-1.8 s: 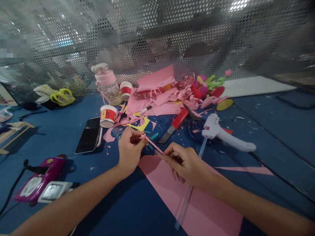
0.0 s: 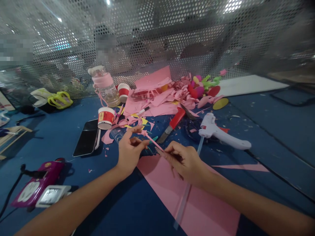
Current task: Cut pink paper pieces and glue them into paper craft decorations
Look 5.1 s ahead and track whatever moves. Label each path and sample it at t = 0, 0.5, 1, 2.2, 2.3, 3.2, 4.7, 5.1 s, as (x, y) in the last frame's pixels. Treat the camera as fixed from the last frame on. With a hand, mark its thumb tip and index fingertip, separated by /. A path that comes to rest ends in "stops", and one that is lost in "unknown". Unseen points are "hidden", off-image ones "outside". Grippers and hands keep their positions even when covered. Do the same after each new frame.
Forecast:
thin pink paper stick with star tip: (156, 144) (156, 143) (164, 135) (156, 149) (156, 149) (156, 148) (158, 142) (157, 143)
left hand: (150, 140)/(143, 128) (149, 140)/(145, 130) (141, 134)/(135, 122) (143, 137)/(148, 132) (143, 137)/(148, 132) (143, 137)/(147, 130) (127, 132)/(131, 141) (132, 136)/(134, 145)
right hand: (161, 152)/(166, 159) (160, 151)/(167, 158) (167, 141)/(168, 151) (160, 153)/(163, 162) (160, 152)/(163, 162) (160, 153)/(162, 162) (165, 147)/(169, 153) (167, 147)/(169, 153)

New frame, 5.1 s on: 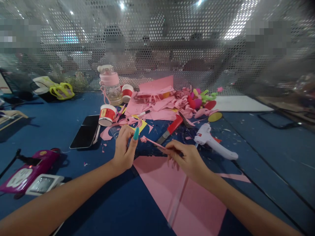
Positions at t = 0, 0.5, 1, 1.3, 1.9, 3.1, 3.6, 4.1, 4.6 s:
thin pink paper stick with star tip: (156, 144) (156, 145) (161, 141) (165, 136) (160, 142) (161, 135) (150, 144) stops
left hand: (134, 134)/(135, 143) (137, 135)/(135, 144) (124, 126)/(128, 133) (122, 125)/(126, 131) unknown
right hand: (164, 149)/(165, 155) (165, 149)/(166, 154) (169, 144)/(172, 150) (173, 141)/(176, 146) (171, 144)/(174, 151) (165, 142)/(164, 143) (153, 150)/(154, 153) (152, 151)/(154, 154) (154, 151)/(154, 151)

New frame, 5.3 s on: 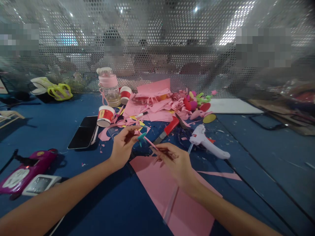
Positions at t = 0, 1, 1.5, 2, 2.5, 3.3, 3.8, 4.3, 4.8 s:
thin pink paper stick with star tip: (149, 142) (152, 139) (151, 148) (147, 147) (148, 144) (152, 142) (143, 147) (138, 142) (141, 147)
large pink paper sheet: (177, 196) (177, 196) (177, 196) (177, 196) (177, 196) (177, 196) (177, 196) (191, 202) (194, 210)
left hand: (140, 135)/(140, 128) (142, 135)/(139, 122) (141, 136)/(139, 122) (138, 133)/(141, 126) (145, 136)/(141, 123) (158, 137)/(156, 128) (144, 132)/(141, 129) (138, 129)/(135, 128) (142, 133)/(138, 133)
right hand: (155, 149)/(153, 148) (156, 147)/(155, 148) (149, 151)/(146, 154) (148, 153)/(145, 155) (149, 150)/(147, 150) (150, 151)/(148, 148) (153, 151)/(154, 149) (165, 141)/(173, 153) (178, 131)/(182, 144)

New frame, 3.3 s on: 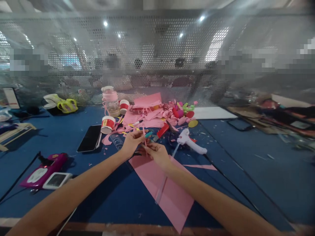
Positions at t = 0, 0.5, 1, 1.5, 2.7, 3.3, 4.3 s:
thin pink paper stick with star tip: (145, 141) (139, 145) (135, 142) (137, 145) hidden (142, 136) (142, 136)
large pink paper sheet: (166, 188) (166, 188) (175, 184) (172, 180) stops
white hot glue gun: (189, 141) (189, 141) (189, 141) (189, 141) (202, 133) (201, 136) (201, 136)
yellow paper scrap: (135, 130) (135, 130) (135, 130) (135, 130) (135, 130) (135, 130) (128, 121)
left hand: (149, 136)/(149, 131) (139, 133)/(138, 132) (135, 132)/(133, 132) (138, 134)/(135, 136) (138, 141)/(135, 134) (141, 146)/(143, 138) (129, 128)/(128, 121)
right hand: (143, 146)/(143, 146) (146, 147)/(147, 147) (156, 142)/(163, 151) (166, 133)/(170, 144) (205, 137)/(210, 134) (156, 147)/(160, 146) (155, 141)/(159, 141)

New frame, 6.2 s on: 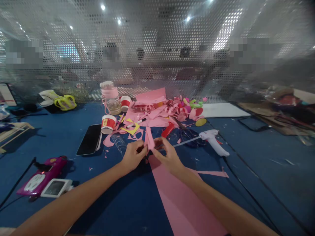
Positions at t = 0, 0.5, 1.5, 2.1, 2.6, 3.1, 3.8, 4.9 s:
long pink paper strip: (149, 139) (154, 149) (153, 150) (147, 165) (145, 152) (144, 156) hidden (140, 146)
left hand: (148, 146)/(144, 154) (153, 155)/(143, 166) (134, 143)/(148, 145) (148, 145)/(145, 154) (139, 135)/(136, 143) (144, 140)/(139, 145) (128, 129)/(126, 133) (129, 128)/(125, 132)
right hand: (152, 148)/(153, 144) (157, 141)/(152, 139) (150, 147)/(154, 155) (149, 159)/(155, 157) (165, 158)/(165, 165) (150, 123)/(151, 131) (171, 125)/(169, 131) (164, 130)/(166, 129)

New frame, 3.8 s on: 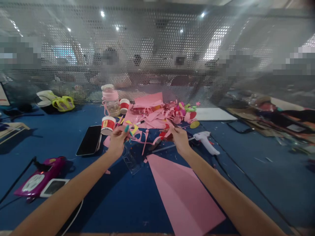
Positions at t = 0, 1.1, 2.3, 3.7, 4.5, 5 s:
long pink paper strip: hidden (140, 145) (137, 157) (145, 142) (141, 126) (144, 124)
left hand: (130, 128)/(128, 133) (130, 128)/(126, 132) (142, 131)/(141, 136) unknown
right hand: (168, 125)/(167, 131) (163, 129)/(165, 129) (146, 130)/(148, 126) (138, 136)/(142, 138) (145, 131)/(148, 137) (145, 124)/(148, 127)

